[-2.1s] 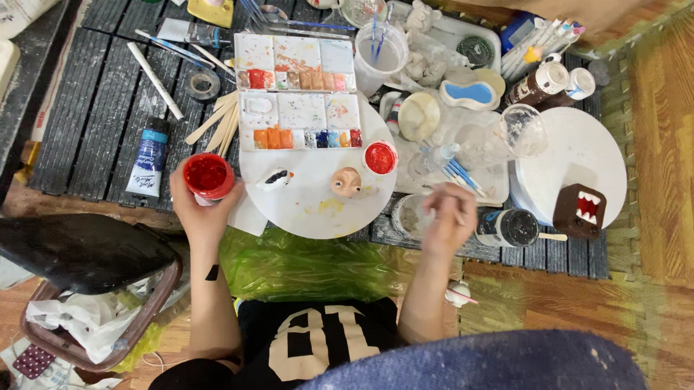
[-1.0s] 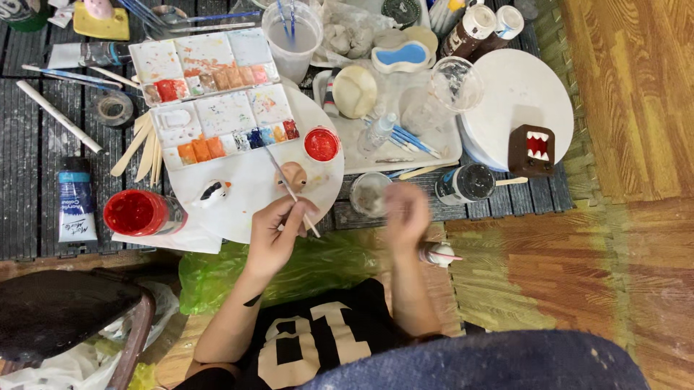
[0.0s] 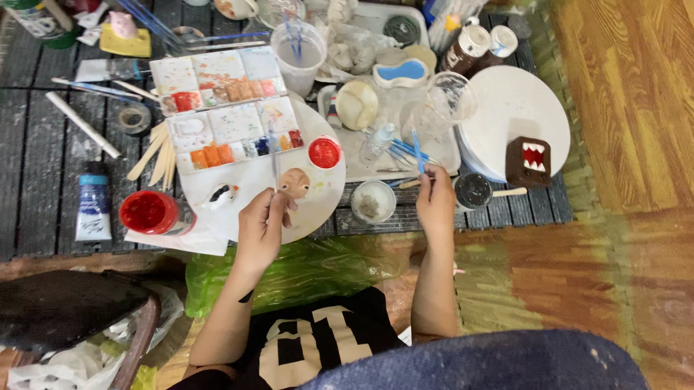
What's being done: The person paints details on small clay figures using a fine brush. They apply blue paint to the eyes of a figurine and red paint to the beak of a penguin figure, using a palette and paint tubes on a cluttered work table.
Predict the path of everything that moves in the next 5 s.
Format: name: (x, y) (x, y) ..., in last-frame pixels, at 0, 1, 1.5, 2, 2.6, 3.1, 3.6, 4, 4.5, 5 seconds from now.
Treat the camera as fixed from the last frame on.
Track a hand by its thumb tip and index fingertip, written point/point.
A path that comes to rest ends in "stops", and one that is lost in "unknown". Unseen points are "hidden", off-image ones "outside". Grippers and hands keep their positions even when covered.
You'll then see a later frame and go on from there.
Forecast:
open red paint jar: (155, 213) (155, 213) (155, 213) (157, 216) (189, 224) (212, 217) (214, 215) (214, 215) (200, 209) (114, 188)
fine paintbrush with pale handle: (274, 173) (232, 176) (143, 229) (88, 225) (115, 251) (159, 234) (169, 228) (172, 227) (157, 214) (37, 187)
blue sculpting tool with white tips: (419, 155) (320, 202) (372, 179) (373, 181) (364, 208) (269, 252) (244, 238) (248, 238) (289, 221) (310, 159)
left hand: (281, 197)/(290, 208) (258, 201)/(237, 220) (166, 226)/(164, 228) (191, 219)/(138, 226) (213, 225)/(157, 212) (232, 229)/(185, 192) (229, 226)/(185, 197) (229, 224)/(188, 214) (219, 219)/(168, 186) (158, 188)/(97, 185)
right hand: (425, 175)/(426, 168) (349, 209)/(347, 202) (399, 185)/(390, 179) (400, 189)/(396, 181) (400, 218)/(400, 211) (303, 269)/(306, 270) (278, 260)/(261, 254) (278, 254)/(273, 249) (329, 227)/(327, 226) (341, 164)/(336, 157)

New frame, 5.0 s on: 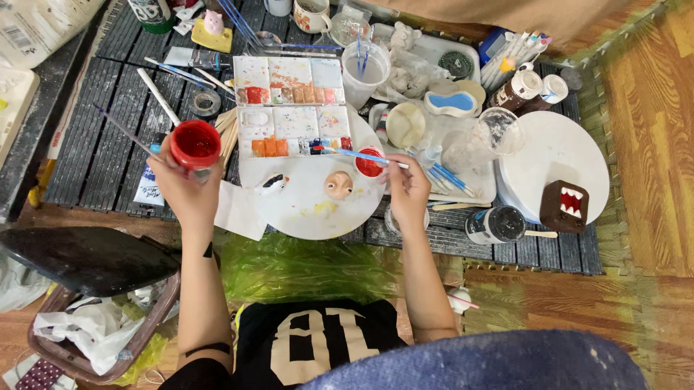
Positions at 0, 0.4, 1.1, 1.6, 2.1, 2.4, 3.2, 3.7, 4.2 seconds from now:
fine paintbrush with pale handle: (132, 136) (131, 143) (226, 160) (321, 172) (358, 156) (381, 153) (367, 130) (363, 127) (359, 131)
blue sculpting tool with white tips: (363, 156) (358, 150) (360, 148) (350, 150) (329, 159) (329, 161) (295, 114) stops
left hand: (225, 158)/(179, 145) (224, 156)/(178, 151) (258, 167)/(238, 158) (325, 181)/(325, 157) (341, 184)/(340, 170) (340, 181)/(343, 166) (295, 108)/(295, 103) (299, 110)/(299, 102) (291, 110)/(294, 103)
right hand: (392, 165)/(388, 158) (385, 159)/(382, 152) (388, 160)/(385, 153) (373, 172)/(371, 159) (367, 178)/(360, 167) (383, 148)/(377, 136) (364, 130)/(365, 128) (360, 126)/(358, 124) (355, 130)/(354, 132)

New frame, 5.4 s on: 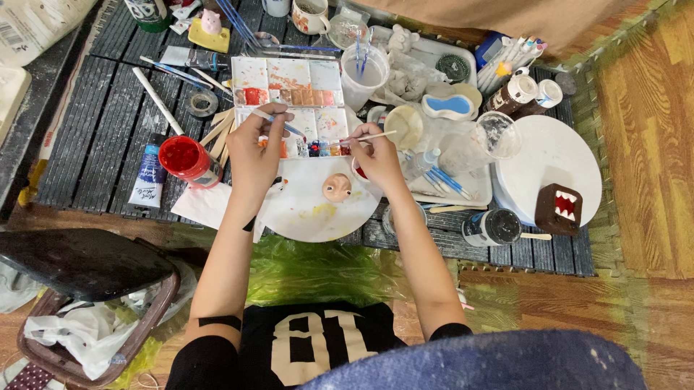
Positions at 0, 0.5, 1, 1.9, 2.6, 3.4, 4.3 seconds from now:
blue sculpting tool with white tips: (282, 125) (286, 119) (291, 118) (288, 116) (285, 114) (291, 115) (295, 115)
left hand: (281, 118)/(283, 108) (291, 108)/(291, 108) (294, 106)/(293, 105) (284, 103)/(290, 97) (283, 98)/(289, 95) (287, 97)/(292, 98) (302, 101)/(300, 101)

